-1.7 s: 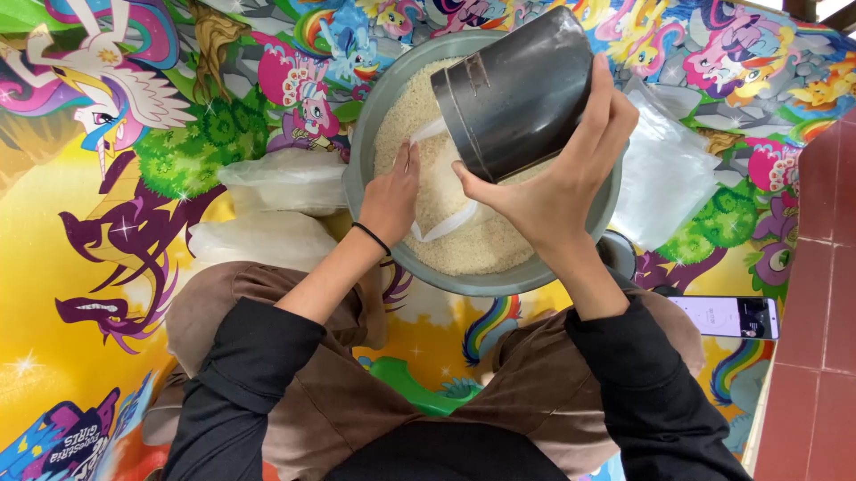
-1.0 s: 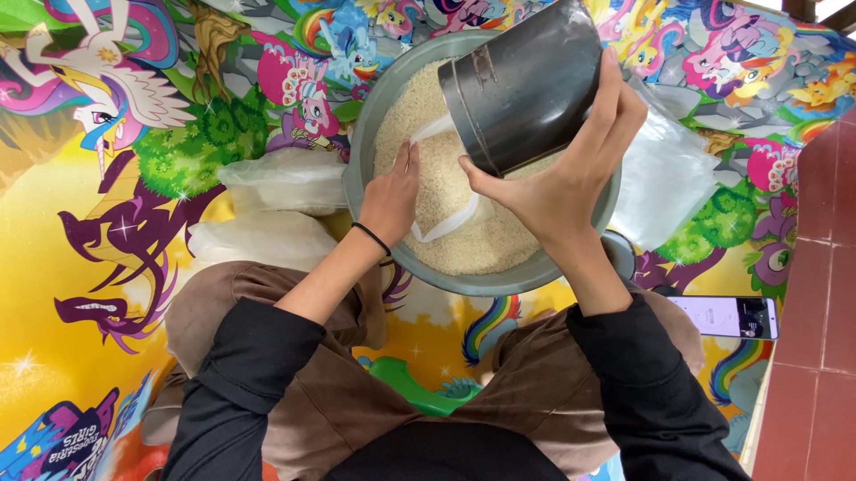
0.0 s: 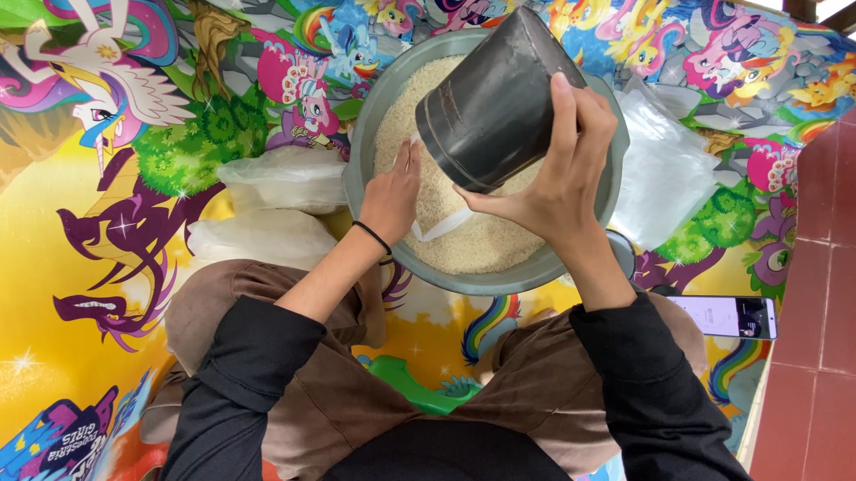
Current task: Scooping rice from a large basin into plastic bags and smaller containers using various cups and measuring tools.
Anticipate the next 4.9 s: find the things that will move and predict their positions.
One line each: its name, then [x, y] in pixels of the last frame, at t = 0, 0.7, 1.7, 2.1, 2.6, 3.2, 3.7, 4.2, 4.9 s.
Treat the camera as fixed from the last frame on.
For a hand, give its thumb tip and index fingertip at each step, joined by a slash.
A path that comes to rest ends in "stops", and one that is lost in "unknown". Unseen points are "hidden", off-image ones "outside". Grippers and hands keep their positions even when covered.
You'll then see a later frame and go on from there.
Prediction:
dark metal measuring can: hidden [555, 98] [548, 169] [556, 185] [589, 183] stops
clear plastic bag of rice: [441, 195] [445, 174] [447, 176] [442, 174] [445, 180] [465, 185] [475, 191] [479, 184] [485, 174]
left hand: [401, 189]/[409, 142] [405, 186]/[410, 139] [430, 173]/[405, 142] [396, 134]/[400, 154] [434, 160]/[426, 157] [393, 149]/[396, 149] [417, 165]/[408, 160] [424, 126]/[417, 110] [419, 118]/[423, 129]
right hand: [452, 165]/[557, 83] [615, 112]/[598, 77] [571, 146]/[575, 179] [507, 182]/[549, 150] [465, 178]/[461, 193] [546, 186]/[560, 186] [550, 207]/[558, 201] [562, 186]/[552, 183] [600, 155]/[555, 168]

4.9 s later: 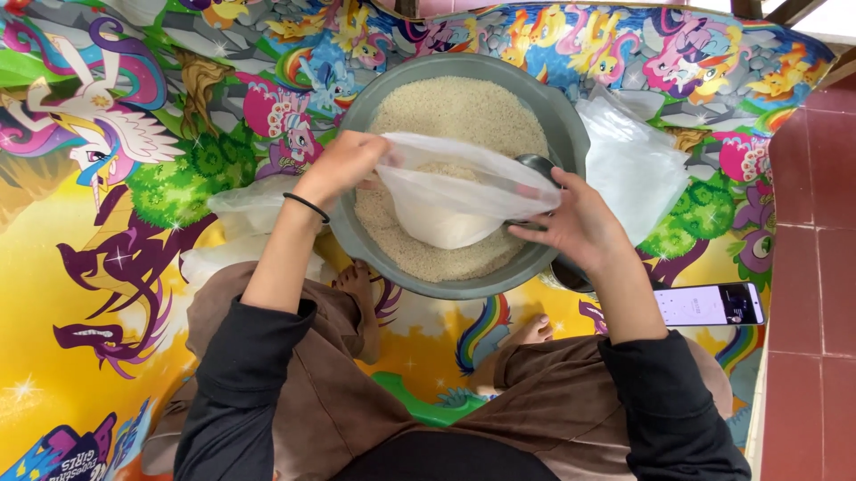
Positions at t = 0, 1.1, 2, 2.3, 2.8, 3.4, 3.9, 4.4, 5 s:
clear plastic bag of rice: [457, 191] [454, 178] [460, 179] [458, 177] [468, 178] [462, 183] [459, 215] [453, 218] [450, 215]
left hand: [393, 146]/[399, 155] [358, 110]/[357, 108] [391, 108]/[394, 117] [360, 87]/[364, 100] [405, 197]/[406, 153] [393, 150]/[388, 180] [404, 191]/[385, 201] [452, 264]/[449, 199] [416, 222]/[433, 210]
right hand: [556, 165]/[522, 180] [592, 154]/[597, 142] [566, 168]/[560, 161] [577, 145]/[561, 164] [524, 237]/[539, 184] [524, 177]/[518, 211] [522, 211]/[526, 217] [457, 257]/[469, 193] [498, 238]/[477, 215]

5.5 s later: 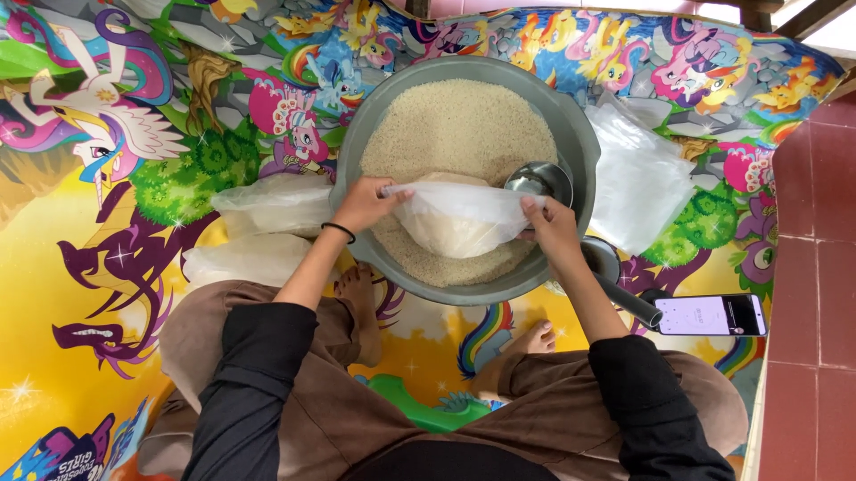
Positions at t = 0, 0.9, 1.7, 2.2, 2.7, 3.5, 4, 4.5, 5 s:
dark metal measuring can: [539, 191] [539, 191] [539, 191] [539, 191] [539, 191] [527, 174] [516, 174] stops
clear plastic bag of rice: [457, 215] [454, 228] [456, 223] [452, 223] [454, 229] [469, 170] [479, 137] [493, 146] [499, 186]
left hand: [407, 188]/[394, 205] [404, 199]/[404, 180] [442, 221]/[447, 209] [459, 244]/[454, 219] [469, 235]/[445, 225] [467, 138]/[453, 150] [457, 83]/[466, 120] [475, 110]/[474, 155] [500, 173]/[481, 221]
right hand: [529, 200]/[522, 206] [517, 227]/[511, 228] [475, 232]/[490, 223] [480, 232]/[478, 223] [476, 229]/[465, 217] [505, 173]/[544, 132] [503, 194]/[465, 201] [501, 183]/[479, 182] [528, 147]/[507, 145]

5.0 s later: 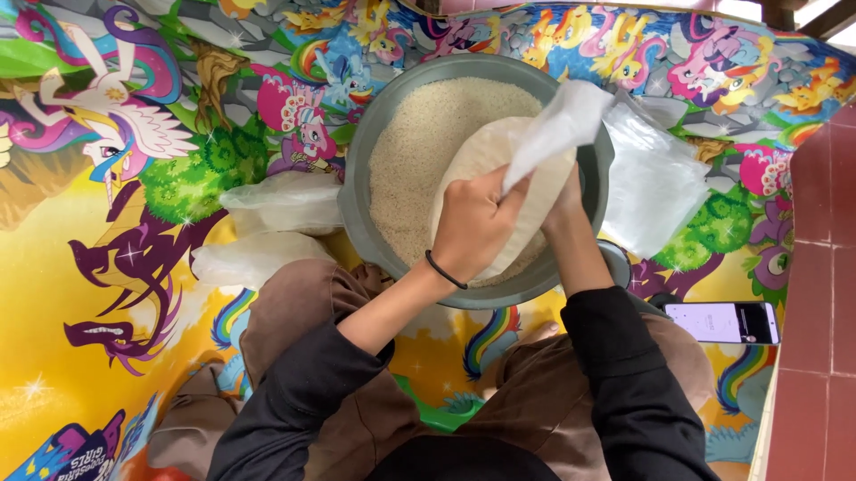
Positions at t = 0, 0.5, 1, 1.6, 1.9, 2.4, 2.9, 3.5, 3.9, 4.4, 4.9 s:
dark metal measuring can: [529, 169] [529, 169] [529, 169] [529, 169] [529, 169] [529, 169] [529, 169] [529, 169] [523, 155] [527, 168] [471, 192]
clear plastic bag of rice: [515, 180] [493, 173] [179, 150] [205, 341] [242, 335] [261, 312] [258, 316] [233, 302] hidden hidden hidden
left hand: [528, 167]/[505, 216] [461, 119]/[455, 183] [26, 118]/[96, 96] [125, 343]/[145, 341] [181, 346]/[213, 340] [222, 308]/[246, 309] [253, 317]/[247, 325] [149, 280]/[136, 282] [253, 132]/[244, 109] [382, 136]/[396, 132] [446, 205]/[429, 187]
right hand: [544, 141]/[522, 138] [556, 127]/[535, 124] [608, 137]/[567, 128] [589, 135]/[559, 133] [589, 139]/[561, 136] [589, 143]/[569, 139] [584, 143]/[572, 145] [600, 163]/[594, 164] [529, 204]/[527, 172] [523, 191]/[528, 189] [485, 228]/[482, 227]

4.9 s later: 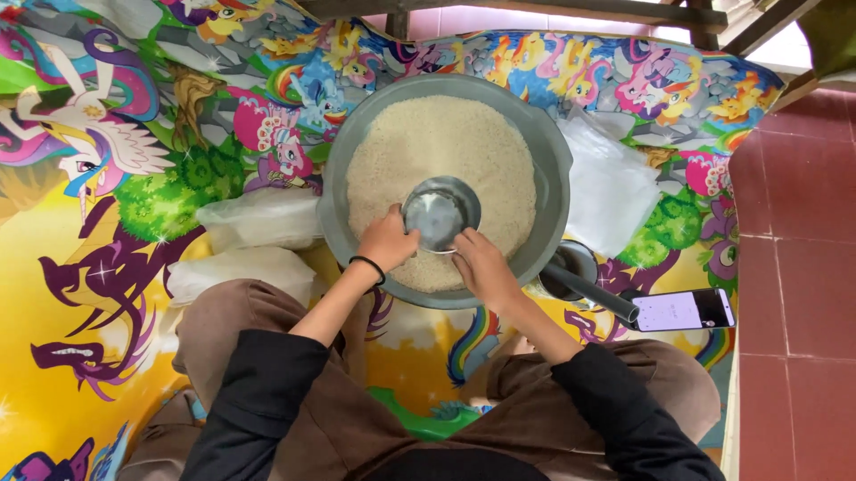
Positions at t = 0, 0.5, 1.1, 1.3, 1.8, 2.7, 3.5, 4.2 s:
dark metal measuring can: [440, 214] [397, 207] [394, 216] [393, 218] [391, 220] [385, 221] [389, 220] [409, 200]
dark gray pipe: [591, 290] [591, 290] [611, 288] [651, 265] [641, 217] [598, 205] [590, 208] [590, 208]
green and white marbled mug: [566, 271] [566, 271] [566, 271] [566, 271] [566, 271] [566, 271] [561, 269] [639, 179]
left hand: [415, 228]/[398, 211] [368, 222]/[361, 228] [367, 226]/[362, 229] [366, 227]/[363, 229] [365, 228]/[354, 225] [355, 223]/[352, 227] [359, 225]/[357, 234] [376, 212]/[375, 224]
right hand: [452, 249]/[450, 248] [571, 259]/[596, 256] [623, 291]/[651, 305] [690, 281]/[713, 306] [665, 230]/[653, 243] [589, 260]/[604, 254] [572, 284]/[575, 293] [600, 198]/[643, 226]

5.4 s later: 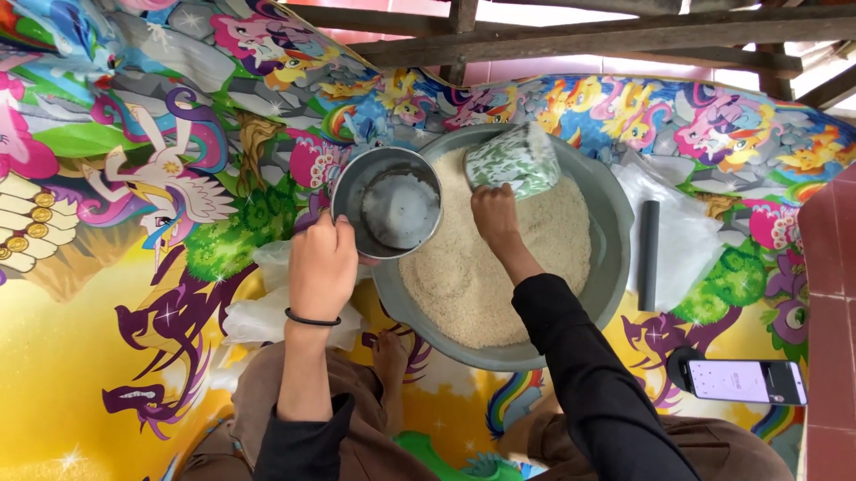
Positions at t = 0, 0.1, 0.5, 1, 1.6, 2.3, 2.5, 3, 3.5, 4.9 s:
dark metal measuring can: [387, 202] [389, 204] [382, 206] [378, 196] [386, 206] [399, 204] [408, 206] [402, 204] [365, 191] [385, 200]
green and white marbled mug: [512, 162] [502, 164] [477, 227] [507, 185] [498, 167] [555, 225] [560, 237] [572, 211] [510, 165] [535, 216]
left hand: [340, 220]/[343, 224] [343, 220]/[349, 224] [339, 223]/[348, 229] [335, 216]/[342, 225] [343, 222]/[346, 228] [354, 220]/[360, 228] [368, 220]/[371, 234] [368, 219]/[366, 221] [320, 209]/[317, 206] [348, 216]/[340, 215]
right hand: [488, 193]/[484, 202] [481, 200]/[477, 209] [485, 264]/[487, 270] [520, 240]/[520, 234] [524, 199]/[527, 198] [566, 262]/[566, 278] [569, 271]/[569, 285] [575, 257]/[573, 262] [508, 205]/[503, 214] [547, 276]/[537, 266]

